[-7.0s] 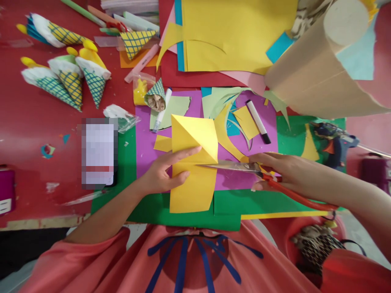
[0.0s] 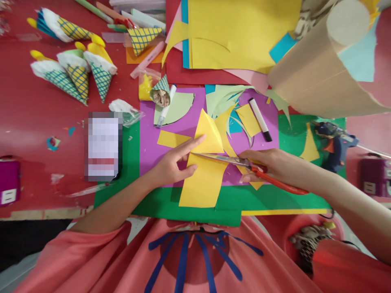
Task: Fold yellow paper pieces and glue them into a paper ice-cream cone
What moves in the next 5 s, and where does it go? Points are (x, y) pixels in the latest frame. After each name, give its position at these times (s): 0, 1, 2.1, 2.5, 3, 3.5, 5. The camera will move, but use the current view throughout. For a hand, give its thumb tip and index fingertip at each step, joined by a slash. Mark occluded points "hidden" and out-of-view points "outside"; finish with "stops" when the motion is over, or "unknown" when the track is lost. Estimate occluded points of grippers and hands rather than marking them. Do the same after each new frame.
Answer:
yellow paper with diagonal crease: (206, 142) (201, 124) (204, 138) (205, 148) (198, 133) (203, 134) (202, 143)
scissors with red and yellow handles: (249, 164) (284, 136) (281, 137) stops
left hand: (195, 166)/(203, 136) (193, 153)/(194, 123) (191, 145)/(196, 126) (195, 147)/(195, 132) (185, 141)/(175, 114) (189, 141)/(194, 136) (204, 153)/(195, 129)
right hand: (247, 171)/(238, 164) (284, 148)/(285, 133) (219, 147)/(211, 138) (218, 142)/(216, 146) (225, 140)/(222, 136) (230, 140)/(219, 135) (211, 155)/(216, 164)

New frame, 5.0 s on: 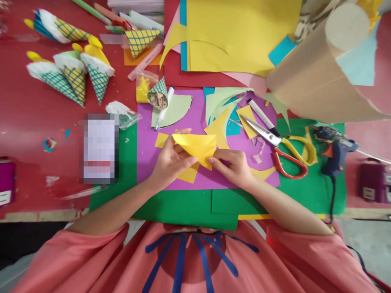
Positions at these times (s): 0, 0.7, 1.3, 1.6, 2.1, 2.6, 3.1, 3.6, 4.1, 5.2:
yellow paper with diagonal crease: (198, 147) (198, 150) (193, 150) (192, 151) (193, 151) (193, 151) (193, 151) (198, 150) (198, 156) (196, 163)
left hand: (200, 158)/(191, 133) (200, 157)/(193, 157) (198, 155)/(193, 156) (197, 154)/(192, 154) (198, 155)/(193, 153) (198, 156)/(193, 154) (198, 158)/(193, 155) (193, 150)/(185, 158) (195, 153)/(184, 160) (191, 150)/(183, 156)
right hand: (208, 159)/(213, 168) (203, 159)/(210, 161) (201, 162)/(203, 162) (201, 161)/(204, 161) (201, 161)/(204, 162) (204, 157)/(205, 162) (205, 156)/(207, 163) (212, 150)/(214, 158) (212, 154)/(213, 161) (209, 159)/(210, 165)

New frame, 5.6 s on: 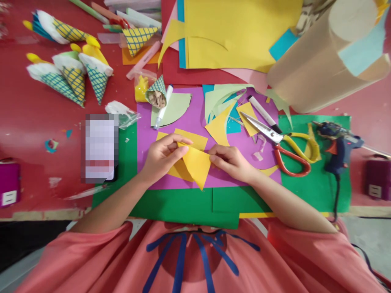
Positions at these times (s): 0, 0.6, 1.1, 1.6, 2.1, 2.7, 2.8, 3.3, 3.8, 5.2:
yellow paper with diagonal crease: (197, 164) (197, 162) (205, 158) (207, 153) (198, 159) (198, 146) (197, 147) (196, 152) (198, 155) (198, 161)
left hand: (187, 146)/(188, 143) (176, 135)/(182, 129) (185, 143)/(183, 143) (187, 144)/(183, 143) (184, 140)/(183, 125) (195, 149)/(188, 162) (196, 150)/(187, 162) (195, 152)/(184, 162) (198, 156)/(186, 163) (191, 145)/(181, 155)
right hand: (210, 157)/(210, 162) (210, 157)/(211, 162) (216, 147)/(217, 155) (219, 141)/(216, 147) (212, 155)/(214, 160) (213, 150)/(216, 157) (213, 151)/(216, 158) (213, 160)/(208, 158) (210, 156)/(214, 157) (208, 158)/(213, 161)

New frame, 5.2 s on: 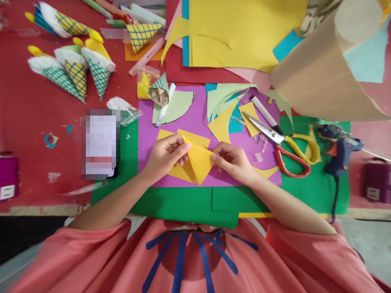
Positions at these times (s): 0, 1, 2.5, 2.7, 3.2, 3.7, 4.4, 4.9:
yellow paper with diagonal crease: (199, 160) (200, 160) (212, 129) (216, 127) (210, 140) (213, 145) (205, 134) (206, 138)
left hand: (193, 144)/(183, 153) (183, 143)/(179, 148) (203, 142)/(188, 156) (204, 146)/(190, 158) (206, 154)/(202, 120) (201, 148)/(203, 144) (192, 135)/(192, 121) (194, 143)/(197, 127)
right hand: (210, 156)/(214, 160) (209, 156)/(213, 160) (224, 135)/(225, 142) (228, 130)/(229, 138) (218, 141)/(226, 147) (231, 129)/(233, 139) (223, 142)/(217, 131) (214, 153)/(215, 151)

